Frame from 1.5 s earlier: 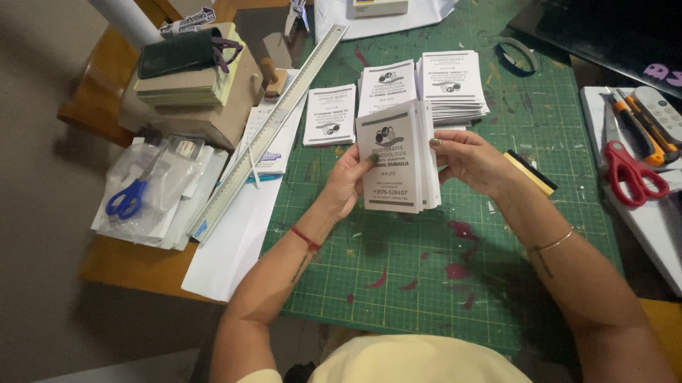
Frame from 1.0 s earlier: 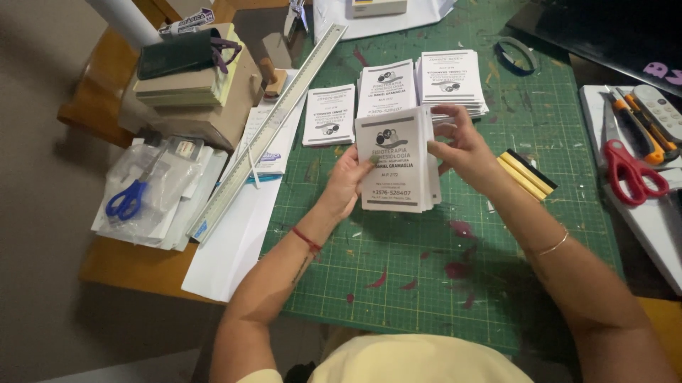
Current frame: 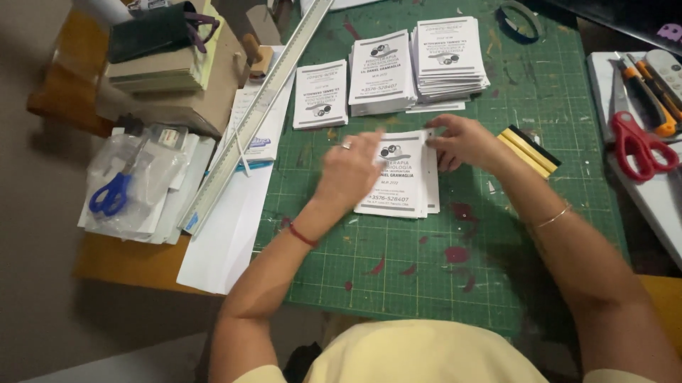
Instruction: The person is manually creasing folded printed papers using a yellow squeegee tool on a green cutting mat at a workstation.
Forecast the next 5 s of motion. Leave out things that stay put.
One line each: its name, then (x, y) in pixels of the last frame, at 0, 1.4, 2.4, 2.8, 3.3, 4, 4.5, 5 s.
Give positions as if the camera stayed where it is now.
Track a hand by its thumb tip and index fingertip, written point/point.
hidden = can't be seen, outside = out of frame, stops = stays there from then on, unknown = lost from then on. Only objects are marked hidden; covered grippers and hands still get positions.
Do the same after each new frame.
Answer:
yellow squeegee with black edge: (527, 153) (527, 153) (513, 151) (512, 150) (515, 148) (505, 141) (422, 146) (418, 193)
left hand: (386, 166)/(383, 133) (416, 207)/(423, 183) (398, 191)/(395, 172) (412, 214)/(425, 186) (413, 219)/(419, 183) (400, 175)/(411, 156) (402, 152)/(417, 144) (400, 153)/(418, 143)
right hand: (430, 142)/(428, 127) (509, 168)/(530, 148) (508, 169)/(527, 156) (509, 167)/(527, 158) (512, 156)/(523, 160) (516, 158)/(505, 140) (435, 150)/(429, 147) (440, 191)/(432, 195)

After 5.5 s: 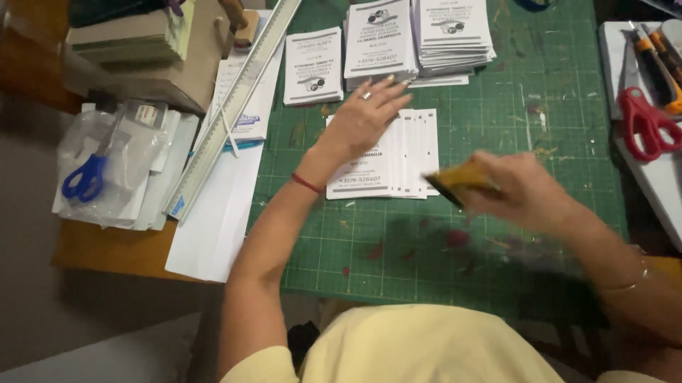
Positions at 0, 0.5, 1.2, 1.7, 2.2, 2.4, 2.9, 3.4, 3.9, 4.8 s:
yellow squeegee with black edge: (461, 182) (455, 146) (401, 121) (401, 151) (402, 168) (403, 169) (411, 143) (396, 141) (396, 114) (476, 117)
left hand: (396, 116)/(413, 101) (376, 135)/(392, 120) (375, 133)/(386, 119) (375, 131)/(393, 115) (374, 131)/(392, 115) (376, 131)/(393, 115) (411, 220)/(435, 184) (408, 218)/(430, 187) (409, 218)/(426, 187) (332, 161)/(331, 128)
right hand: (460, 193)/(455, 181) (451, 137)/(422, 128) (383, 138)/(407, 111) (382, 170)/(402, 142) (381, 187)/(400, 158) (384, 187)/(399, 154) (414, 144)/(415, 141) (406, 146)/(398, 139) (403, 117)/(403, 116) (463, 117)/(476, 91)

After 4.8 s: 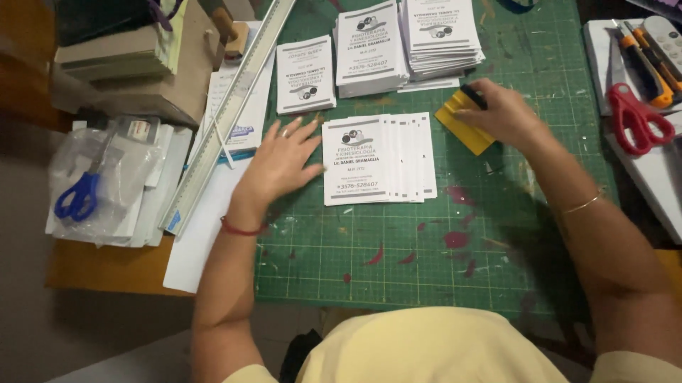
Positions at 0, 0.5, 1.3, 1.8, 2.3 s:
small bunch of folded printed papers: (379, 159) (381, 157) (353, 128) (356, 114) (363, 124)
yellow squeegee with black edge: (468, 120) (441, 141) (430, 122) (422, 108) hidden
left hand: (327, 170)/(325, 137) (338, 182)/(332, 141) (342, 126)/(336, 112) (343, 128)/(341, 132) (350, 141)/(344, 111)
right hand: (454, 121)/(466, 94) (423, 132)/(424, 112) (391, 146)/(386, 118) (424, 115)/(426, 93) (405, 147)/(396, 99)

